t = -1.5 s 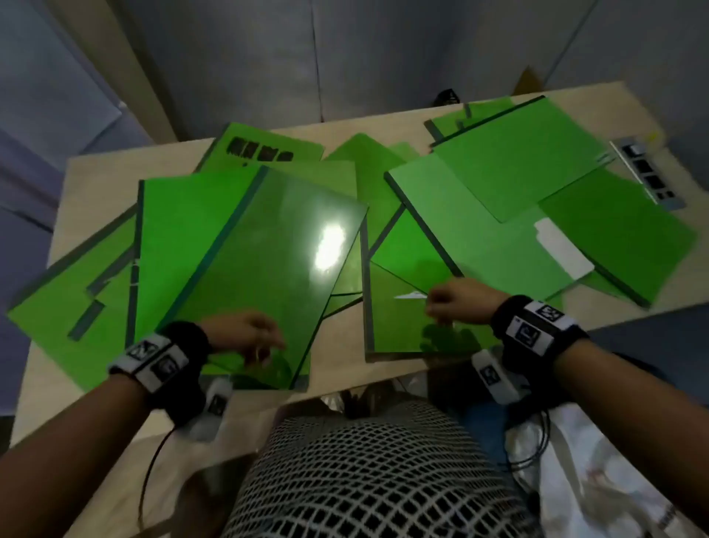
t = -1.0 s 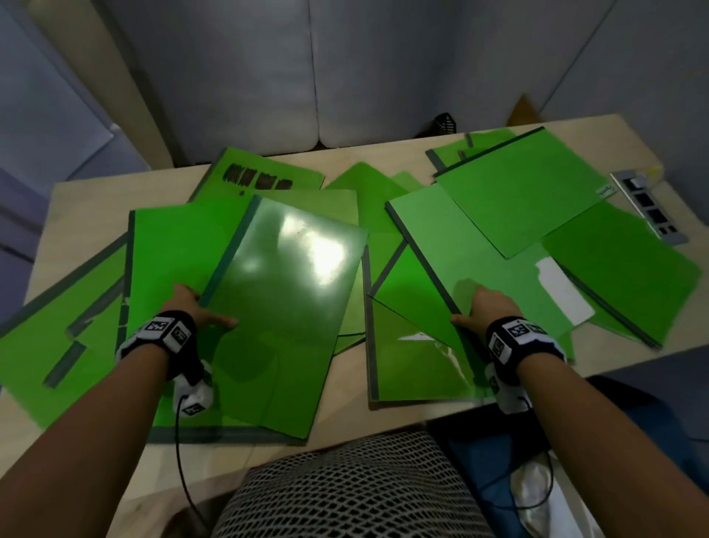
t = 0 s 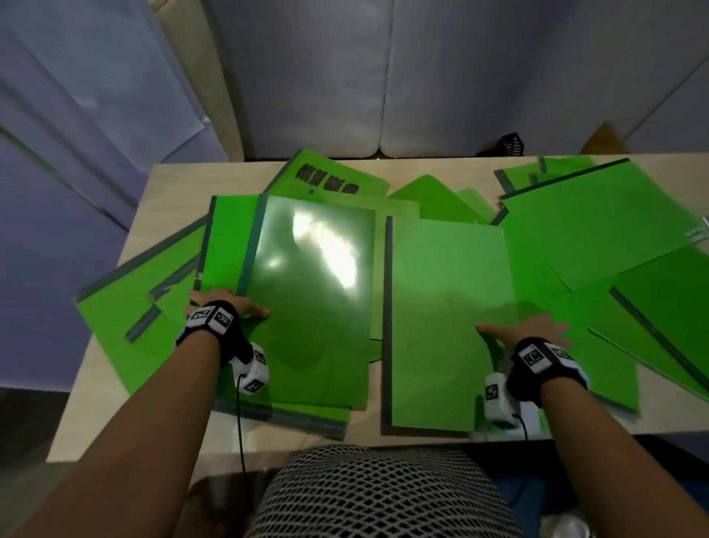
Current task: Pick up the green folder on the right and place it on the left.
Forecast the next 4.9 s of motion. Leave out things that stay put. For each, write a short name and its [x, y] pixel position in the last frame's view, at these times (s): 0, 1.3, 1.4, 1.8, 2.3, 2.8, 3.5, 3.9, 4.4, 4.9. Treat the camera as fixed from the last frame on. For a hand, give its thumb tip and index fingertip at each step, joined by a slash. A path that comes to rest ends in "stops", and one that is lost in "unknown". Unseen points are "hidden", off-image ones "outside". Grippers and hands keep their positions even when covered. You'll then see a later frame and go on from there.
glossy green folder with teal spine: [310, 300] [330, 298] [320, 298] hidden hidden hidden hidden hidden hidden hidden
bright green folder with black spine: [227, 250] [335, 414] [340, 418] [371, 405] [465, 367] [485, 358] [468, 375] [459, 387] [469, 394] hidden
pale green folder with white patch: [449, 322] [429, 291] [410, 299] [374, 280] [433, 261] [440, 275] [427, 273] [418, 281] [418, 290] [381, 248]
green folder labelled Permit: [598, 222] [598, 222] [598, 222] [598, 222] [598, 222] [609, 214] [585, 274] [548, 281] [599, 134] [442, 302]
plain bright green folder: [554, 305] [554, 305] [554, 305] [554, 305] [554, 305] [564, 282] [550, 332] [578, 317] [646, 281] hidden
green folder with torn cover: [539, 386] [539, 386] [539, 386] [539, 386] [539, 386] [539, 386] [539, 386] [539, 386] [539, 386] [553, 363]
left hand: [269, 315]/[220, 295] [302, 303]/[289, 291] [313, 299]/[291, 295] [322, 282]/[311, 261] [368, 262]/[363, 244] [381, 267]/[369, 250] [368, 261]/[354, 250] [361, 278]/[348, 265] [358, 289]/[353, 281] [385, 286]/[362, 282]
right hand: [479, 327]/[549, 318] [491, 283]/[508, 274] [467, 299]/[482, 292] [439, 294]/[453, 286] [567, 269]/[621, 283] [589, 294]/[584, 259] [602, 308]/[617, 328] [567, 310]/[585, 321] [652, 164]/[693, 162] [482, 321]/[510, 295]

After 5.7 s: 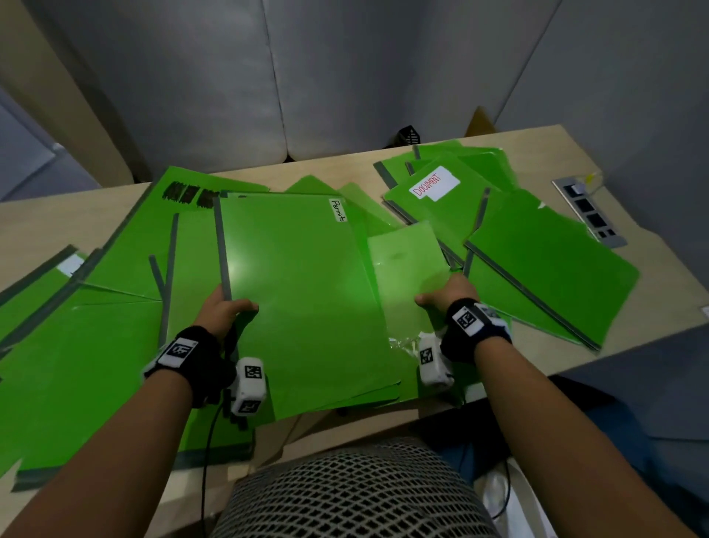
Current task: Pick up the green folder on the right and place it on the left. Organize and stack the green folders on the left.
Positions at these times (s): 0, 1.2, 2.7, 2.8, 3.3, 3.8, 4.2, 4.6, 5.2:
green folder labelled Permit: [305, 300] [301, 273] [293, 204] [292, 205] [290, 206] [287, 208] [284, 208] [270, 213] [279, 213]
green folder with torn cover: [412, 305] [425, 271] [340, 295] [339, 295] [335, 295] [330, 295] [331, 296] [300, 333] [297, 339]
dark green folder with grey spine: [552, 266] [535, 250] [515, 258] [515, 258] [503, 238] [471, 214] [470, 212] [379, 270] [365, 294]
green folder labelled Document: [441, 205] [441, 205] [441, 205] [441, 205] [430, 193] [398, 196] [398, 188] [291, 244] [286, 262]
left hand: [255, 308]/[245, 287] [252, 276]/[246, 269] [290, 293]/[255, 290] [285, 297]/[255, 290] [278, 303]/[257, 295] [279, 303]/[254, 295] [281, 303]/[251, 297] [279, 306]/[256, 301] [281, 284]/[240, 297]
right hand: [419, 300]/[449, 290] [447, 258]/[474, 235] [383, 268]/[402, 260] [415, 254]/[445, 243] [447, 256]/[465, 239] [423, 248]/[445, 233] [439, 234]/[443, 239] [337, 301]/[346, 291] [385, 283]/[420, 247]

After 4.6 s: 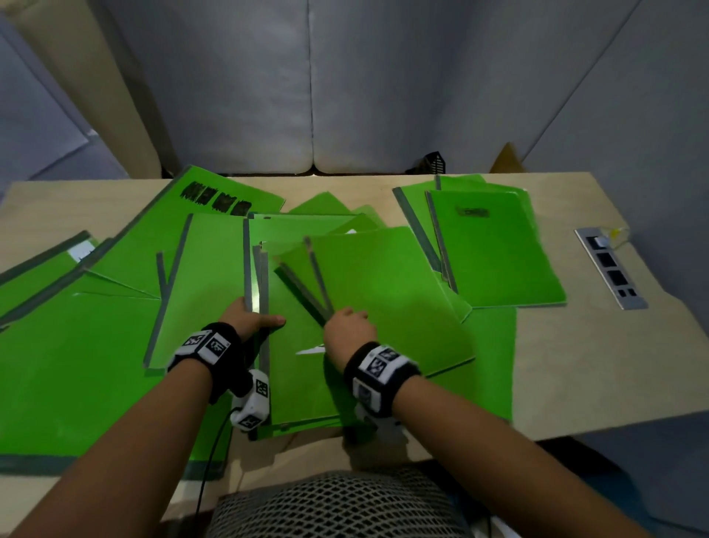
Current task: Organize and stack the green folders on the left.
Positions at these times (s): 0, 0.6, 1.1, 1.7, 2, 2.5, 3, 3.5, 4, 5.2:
green folder labelled Permit: [290, 227] [299, 229] [303, 230] [301, 231] [298, 231] [288, 234] [285, 233] [297, 233] [299, 233] [303, 233]
dark green folder with grey spine: [390, 305] [372, 324] [331, 352] [330, 351] [330, 352] [309, 356] [309, 355] [278, 386] [269, 389] hidden
green folder labelled Document: [301, 272] [295, 284] [357, 247] [355, 246] [352, 248] hidden hidden hidden hidden hidden
green folder with scribbled-out label: [493, 247] [493, 247] [493, 247] [490, 247] [464, 244] [420, 277] [417, 289] [357, 329] [348, 338] [322, 354]
green folder labelled H.R: [487, 361] [487, 361] [487, 361] [487, 361] [487, 361] [487, 361] [487, 361] [487, 361] [487, 361] [448, 360]
left hand: [283, 322]/[262, 312] [289, 300]/[247, 305] [298, 315]/[247, 311] [292, 319]/[245, 314] [294, 318]/[248, 312] [293, 315]/[251, 315] [285, 315]/[255, 317] [288, 290]/[251, 307] [292, 297]/[249, 311] [285, 317]/[249, 316]
right hand: [342, 327]/[353, 317] [395, 315]/[437, 283] [415, 286]/[439, 276] [443, 276]/[456, 280] [441, 289]/[446, 284] [392, 304]/[403, 282] [368, 322]/[378, 316] [360, 295]/[381, 301] [371, 324]/[424, 296] [435, 320]/[462, 275]

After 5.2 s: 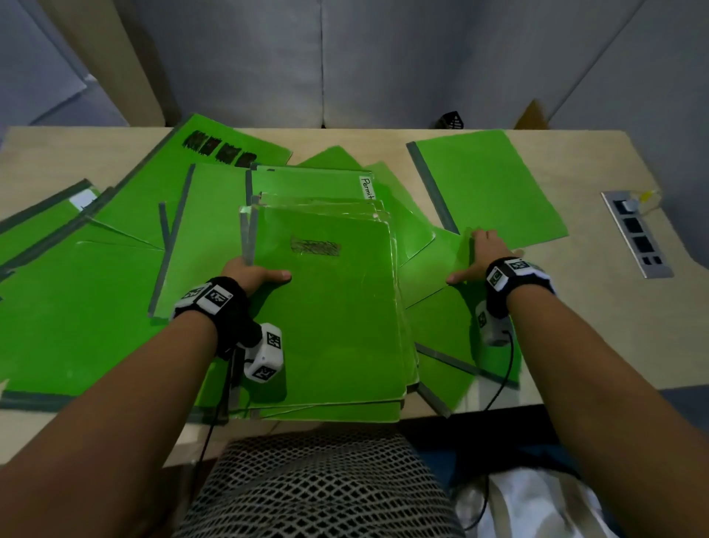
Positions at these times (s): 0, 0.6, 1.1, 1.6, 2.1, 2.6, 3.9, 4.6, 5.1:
green folder labelled Permit: [310, 184] [315, 137] [323, 146] [325, 149] [326, 151] [329, 150] [308, 165] [283, 158] [183, 123]
green folder with scribbled-out label: [327, 308] [328, 276] [339, 254] [342, 258] [342, 259] [342, 259] [270, 236] hidden hidden
green folder labelled H.R: [460, 311] [523, 264] [497, 181] [456, 202] [460, 197] [485, 188] [332, 242] [248, 233] [177, 206]
plain green folder with grey spine: [487, 189] [487, 189] [487, 189] [487, 189] [414, 150] [448, 138] [279, 306] hidden hidden
plain glossy green folder: [332, 159] [332, 159] [332, 159] [332, 159] [332, 159] [332, 159] [332, 159] [332, 159] [356, 216]
left hand: [290, 271]/[254, 270] [289, 238]/[264, 246] [308, 215]/[277, 226] [305, 220]/[270, 230] [307, 224]/[271, 231] [307, 224]/[271, 231] [299, 251]/[258, 251] [277, 266]/[255, 280] [198, 245]/[179, 256]
right hand: [445, 281]/[476, 236] [512, 183]/[527, 187] [572, 139]/[584, 158] [476, 204]/[538, 184] [475, 200]/[535, 183] [489, 190]/[548, 191] [397, 270]/[433, 259] [410, 245]/[428, 245] [371, 248]/[413, 211]

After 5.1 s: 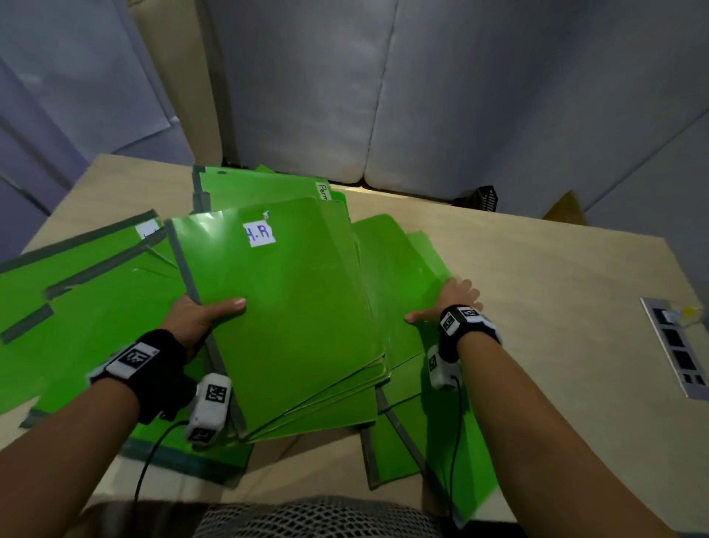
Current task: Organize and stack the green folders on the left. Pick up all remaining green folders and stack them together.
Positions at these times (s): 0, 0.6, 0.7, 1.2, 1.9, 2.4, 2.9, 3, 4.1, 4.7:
green folder labelled Permit: [260, 186] [274, 207] [275, 210] [302, 228] [314, 233] [314, 229] [310, 225] [311, 225] [318, 235] [352, 234]
green folder labelled H.R: [282, 311] [290, 323] [292, 324] [316, 335] [332, 436] hidden hidden hidden hidden hidden
plain glossy green folder: [393, 283] [408, 299] [412, 299] [479, 194] [335, 334] [338, 332] [325, 325] [325, 326] [298, 327] [350, 254]
green folder pair with grey spines: [449, 433] [449, 433] [449, 433] [449, 433] [449, 433] [466, 412] [450, 402] [451, 403] [394, 360] [343, 394]
left hand: [251, 300]/[226, 301] [250, 308]/[224, 317] [257, 312]/[230, 318] [284, 320]/[250, 325] [300, 331]/[260, 329] [301, 332]/[270, 329] [292, 324]/[271, 325] [289, 328]/[274, 321] [302, 296]/[276, 323] [322, 333]/[280, 319]
right hand: [406, 319]/[451, 288] [432, 317]/[471, 306] [441, 309]/[472, 295] [521, 200]/[541, 188] [385, 350]/[412, 330] [449, 362]/[486, 340] [442, 358]/[471, 344] [443, 360]/[470, 351] [445, 298]/[472, 290] [403, 321]/[428, 327]

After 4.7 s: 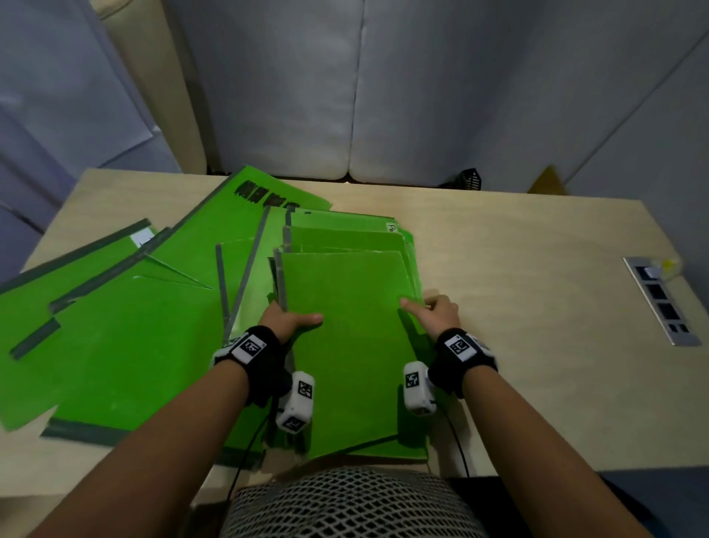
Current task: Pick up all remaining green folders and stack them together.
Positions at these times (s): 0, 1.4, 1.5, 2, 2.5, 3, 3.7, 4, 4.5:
green folder labelled Permit: [343, 222] [406, 239] [404, 237] [439, 242] [416, 237] stops
green folder pair with grey spines: [352, 349] [394, 350] [392, 351] [399, 351] [365, 423] hidden hidden hidden hidden
light green folder pair: [257, 272] [293, 287] [294, 274] [365, 178] [401, 328] stops
large green folder with wide grey spine: [150, 349] [150, 349] [150, 349] [150, 349] [150, 349] [193, 359] [180, 357] [181, 366] [152, 313]
left hand: [325, 318]/[282, 311] [261, 303]/[232, 302] [258, 287]/[239, 273] [303, 165]/[302, 126] [333, 314]/[316, 302] [302, 355]/[270, 302] [183, 335]/[120, 370] [134, 405]/[88, 418] [92, 288]/[67, 287]
right hand: [401, 300]/[425, 305] [446, 303]/[466, 324] [446, 302]/[464, 322] [447, 300]/[460, 321] [423, 312]/[453, 325] [432, 315]/[457, 330] [429, 314]/[458, 331] [429, 314]/[460, 330] [431, 316]/[455, 330]

